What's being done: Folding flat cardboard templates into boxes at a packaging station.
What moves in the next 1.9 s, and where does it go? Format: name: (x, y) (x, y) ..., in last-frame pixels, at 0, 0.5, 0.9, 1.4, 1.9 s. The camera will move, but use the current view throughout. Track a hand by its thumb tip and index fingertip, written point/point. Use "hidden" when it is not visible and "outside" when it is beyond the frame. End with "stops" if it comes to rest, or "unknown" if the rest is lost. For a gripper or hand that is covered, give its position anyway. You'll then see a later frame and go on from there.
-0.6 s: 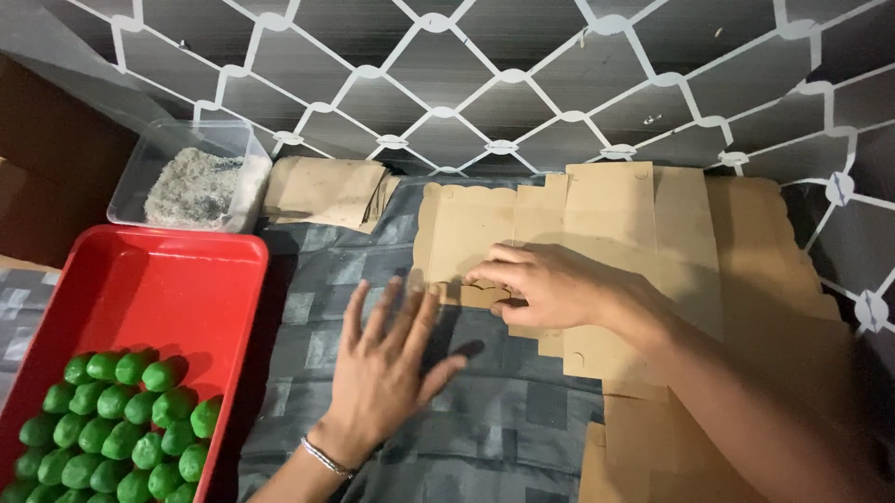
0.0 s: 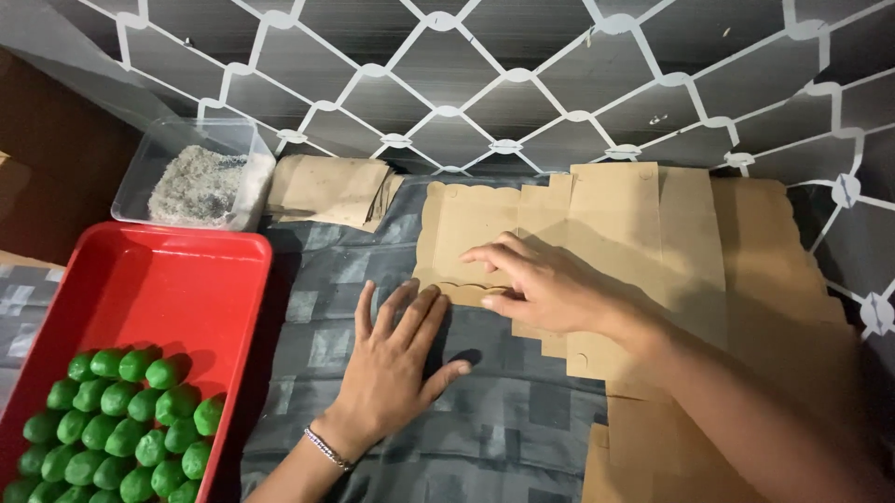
right hand: (490, 301)/(464, 264) (498, 305)/(468, 275) (510, 295)/(475, 274) (502, 305)/(466, 286) (491, 306)/(470, 282)

